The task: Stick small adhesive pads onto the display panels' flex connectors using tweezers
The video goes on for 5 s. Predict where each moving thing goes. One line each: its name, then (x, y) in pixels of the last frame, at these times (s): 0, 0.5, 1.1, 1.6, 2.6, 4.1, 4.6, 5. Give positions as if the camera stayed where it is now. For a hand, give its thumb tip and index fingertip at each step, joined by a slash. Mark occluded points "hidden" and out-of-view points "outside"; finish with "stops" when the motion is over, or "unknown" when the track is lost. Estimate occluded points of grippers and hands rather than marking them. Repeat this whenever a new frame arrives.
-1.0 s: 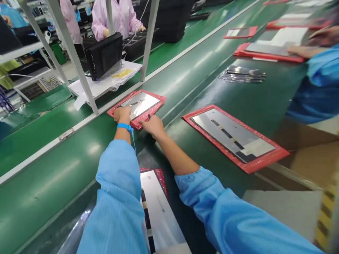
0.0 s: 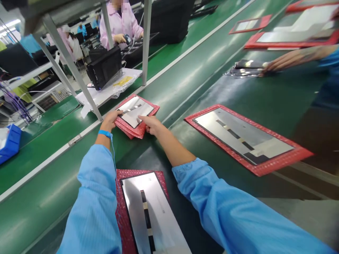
stack of display panels in red bubble wrap: (135, 113) (183, 136) (203, 187) stops
display panel on red bubble wrap: (153, 215) (153, 215) (159, 207) (158, 201) (160, 209) outside stops
black tweezers: hidden hidden (254, 173) (184, 249) outside outside outside outside
left hand: (120, 105)/(120, 108) (177, 150)/(172, 153) outside outside/(162, 253) outside/(167, 253) outside outside outside
right hand: (137, 116)/(139, 117) (193, 134)/(185, 137) (217, 176)/(228, 178) outside/(164, 249) (191, 253)/outside outside outside outside

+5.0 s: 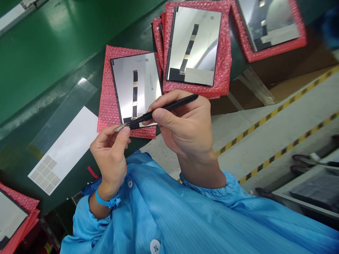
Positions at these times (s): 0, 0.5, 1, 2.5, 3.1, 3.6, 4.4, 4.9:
display panel on red bubble wrap: (137, 88) (137, 88) (137, 88) (139, 78) stops
black tweezers: (162, 110) (164, 109) (166, 109) (162, 98) stops
small grey adhesive pad: (121, 127) (123, 127) (126, 123) (139, 117) stops
left hand: (129, 126)/(123, 128) (130, 126)/(126, 127) (135, 123)/(128, 124) (133, 119)/(133, 117) (133, 118)/(133, 115) (132, 118)/(133, 115) (132, 116)/(131, 114) (130, 117)/(130, 114)
right hand: (148, 111)/(154, 109) (154, 110)/(159, 107) (152, 110)/(164, 108) (149, 100)/(163, 96) stops

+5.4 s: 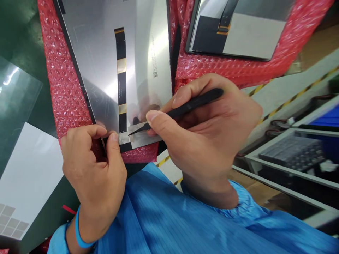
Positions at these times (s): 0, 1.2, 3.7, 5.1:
display panel on red bubble wrap: (121, 62) (120, 71) hidden outside
black tweezers: (176, 113) (184, 107) (1, 194) outside
left hand: (110, 135)/(106, 136) (119, 132)/(103, 135) unknown
right hand: (147, 111)/(175, 115) (162, 103)/(189, 104) outside outside

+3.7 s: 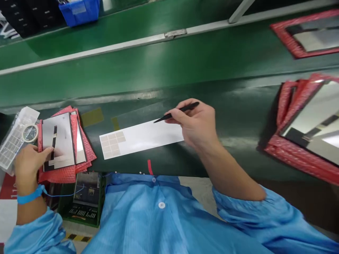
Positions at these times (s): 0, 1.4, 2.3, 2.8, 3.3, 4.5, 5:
display panel on red bubble wrap: (314, 34) (314, 34) (314, 34) (261, 27) (280, 3) (212, 104) (217, 105)
black tweezers: (176, 112) (130, 103) (317, 67) (336, 65) outside (254, 119) (259, 117)
small yellow tape piece: hidden (123, 121) (234, 80) (242, 78) hidden (210, 132) (217, 130)
right hand: (165, 110)/(177, 108) (122, 100)/(132, 102) (327, 54)/(320, 71) (338, 53)/(333, 67) outside (239, 113)/(255, 118) (241, 111)/(258, 120)

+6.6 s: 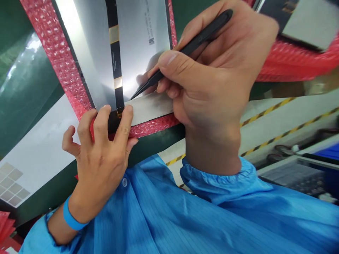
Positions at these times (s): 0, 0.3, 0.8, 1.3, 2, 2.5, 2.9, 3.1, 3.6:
display panel on red bubble wrap: (117, 49) (117, 47) (118, 75) (118, 75) (118, 75) (118, 75) (112, 47) (114, 43) (116, 44)
black tweezers: (181, 55) (178, 60) (3, 231) (11, 167) (0, 177) (96, 79) (148, 68) (147, 69) (145, 64)
small yellow tape piece: (120, 114) (123, 112) (125, 117) (127, 122) (127, 122) (127, 122) hidden hidden hidden
small grey adhesive pad: hidden hidden (13, 193) (13, 193) (16, 194) (79, 136) (120, 117) (118, 118) (116, 115)
left hand: (130, 138)/(131, 110) (115, 142)/(115, 119) (52, 209)/(59, 204) (40, 184)/(23, 178) (42, 183)/(24, 174) (36, 181)/(18, 173) (110, 136)/(106, 119) (110, 137)/(107, 120) (112, 138)/(107, 120)
right hand: (156, 60)/(185, 60) (154, 49)/(188, 52) outside/(21, 214) (5, 175)/(12, 170) outside/(11, 174) unknown

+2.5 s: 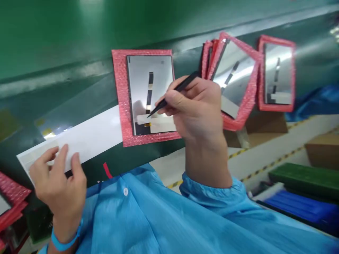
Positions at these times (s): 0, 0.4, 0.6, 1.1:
display panel on red bubble wrap: (150, 93) (153, 86) stops
small grey adhesive pad: (143, 119) (153, 121) (153, 121) (154, 118)
left hand: (76, 156)/(69, 144) (140, 134)/(141, 122) (139, 135)/(141, 123) (139, 137)/(141, 123)
right hand: (157, 93)/(164, 98) (161, 98)/(171, 100) stops

